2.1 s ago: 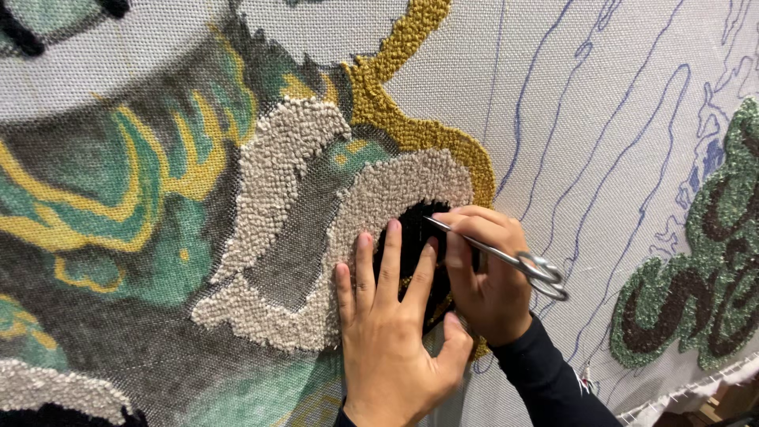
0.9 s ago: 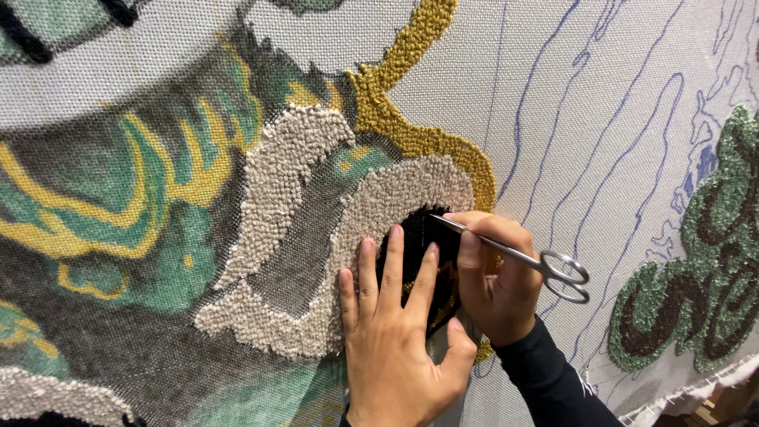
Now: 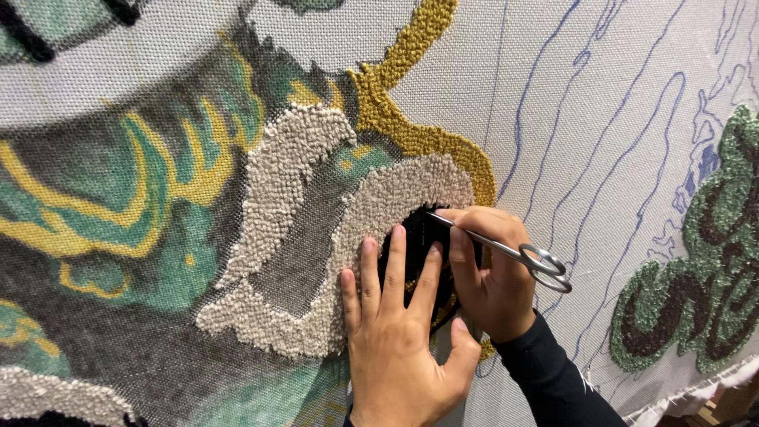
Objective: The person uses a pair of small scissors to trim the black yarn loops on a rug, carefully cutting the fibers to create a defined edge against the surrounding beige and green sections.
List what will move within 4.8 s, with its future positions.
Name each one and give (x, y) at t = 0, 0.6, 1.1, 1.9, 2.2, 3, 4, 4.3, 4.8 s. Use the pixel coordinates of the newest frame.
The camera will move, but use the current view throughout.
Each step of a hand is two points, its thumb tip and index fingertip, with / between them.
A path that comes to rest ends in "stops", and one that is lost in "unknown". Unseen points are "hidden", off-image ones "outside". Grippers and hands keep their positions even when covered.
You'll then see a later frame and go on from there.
small silver scissors: (504, 249) (508, 248) (524, 251) (517, 251) (540, 257) (536, 255) (521, 247) (537, 253) (534, 253)
right hand: (454, 231)/(463, 222) (460, 232)/(468, 223) (472, 230)/(482, 222) (467, 232)/(475, 220) (484, 236)/(498, 224) (485, 236)/(499, 226) (473, 229)/(482, 217) (486, 234)/(500, 226) (483, 233)/(498, 223)

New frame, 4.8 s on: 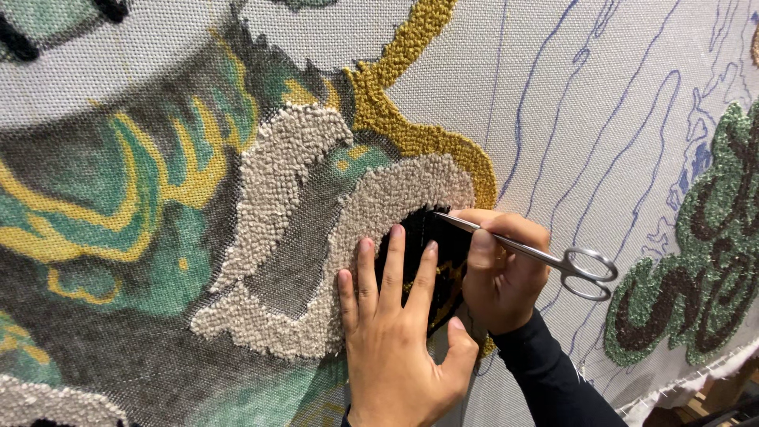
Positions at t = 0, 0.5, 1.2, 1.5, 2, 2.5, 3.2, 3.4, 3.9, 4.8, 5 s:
small silver scissors: (531, 251) (539, 251) (531, 253) (518, 247) (527, 254) (508, 251) (508, 243) (533, 254) (512, 246) (528, 244) (526, 246)
left hand: (457, 327)/(427, 246) (454, 327)/(426, 246) (457, 328)/(423, 247) (455, 325)/(422, 246) (456, 329)/(424, 247) (457, 327)/(424, 245) (457, 325)/(424, 245) (458, 328)/(425, 247) (459, 326)/(427, 243) (424, 300)/(431, 223) (420, 298)/(434, 221)
right hand: (481, 232)/(495, 222) (488, 231)/(503, 219) (478, 235)/(491, 225) (467, 227)/(477, 219) (474, 235)/(488, 225) (460, 229)/(468, 224) (460, 225)/(469, 220) (481, 235)/(494, 224) (461, 228)/(472, 219) (476, 230)/(486, 218) (477, 230)/(483, 221)

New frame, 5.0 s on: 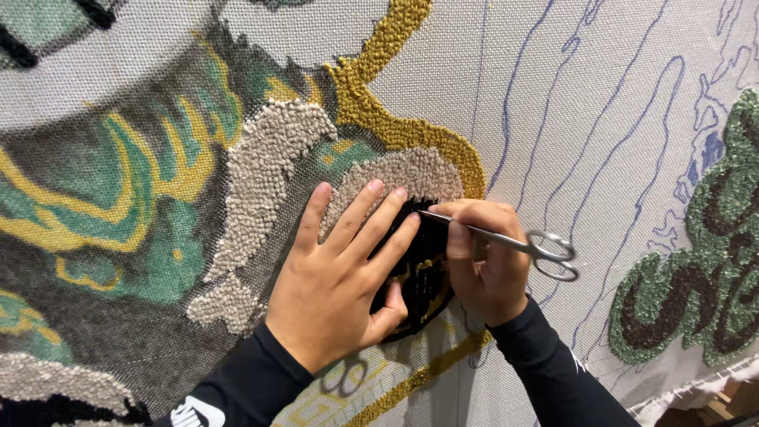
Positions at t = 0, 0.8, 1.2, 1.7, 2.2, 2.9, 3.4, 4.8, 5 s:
small silver scissors: (504, 240) (518, 247) (491, 243) (500, 248) (517, 249) (510, 249) (511, 251) (515, 250) (507, 246)
left hand: (397, 287)/(411, 214) (395, 290)/(414, 216) (390, 293)/(415, 222) (393, 299)/(418, 227) (399, 301)/(422, 228) (404, 298)/(415, 222) stops
right hand: (457, 223)/(462, 214) (464, 233)/(476, 222) (443, 223)/(448, 219) (453, 230)/(461, 225) (464, 229)/(471, 223) (459, 229)/(467, 220) (459, 230)/(469, 224) (465, 230)/(473, 220) (457, 225)/(464, 216)

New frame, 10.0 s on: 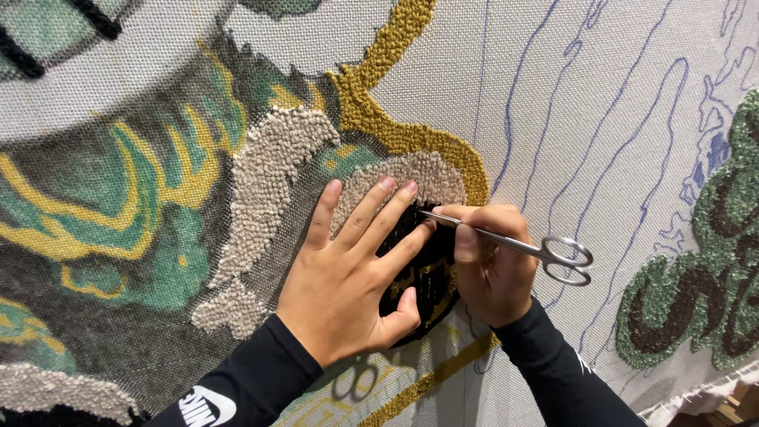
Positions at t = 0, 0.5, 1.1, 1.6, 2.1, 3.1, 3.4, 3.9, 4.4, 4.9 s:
small silver scissors: (514, 243) (516, 244) (499, 239) (496, 240) (511, 244) (521, 248) (510, 244) (519, 247) (498, 239) (501, 237)
right hand: (463, 229)/(471, 219) (465, 227)/(472, 216) (449, 222)/(454, 217) (448, 223)/(452, 217) (461, 227)/(467, 220) (466, 230)/(475, 223) (459, 228)/(464, 222) (466, 228)/(474, 220) (450, 227)/(454, 222) (450, 224)/(454, 219)

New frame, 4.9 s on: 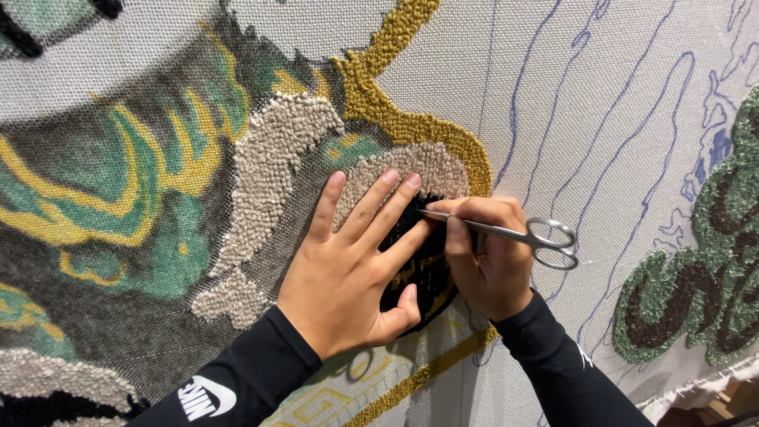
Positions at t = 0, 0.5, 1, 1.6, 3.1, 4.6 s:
small silver scissors: (504, 232) (556, 235) (568, 255) (556, 250) (536, 245) (540, 250)
left hand: (412, 290)/(419, 215) (416, 305)/(452, 230) (430, 310)/(466, 240) (446, 305)/(458, 234) (443, 299)/(450, 232) (444, 299)/(450, 231)
right hand: (453, 218)/(456, 213) (509, 223)/(501, 220) (538, 247)/(524, 232) (504, 245)/(502, 223) (486, 236)/(488, 220) (490, 236)/(493, 221)

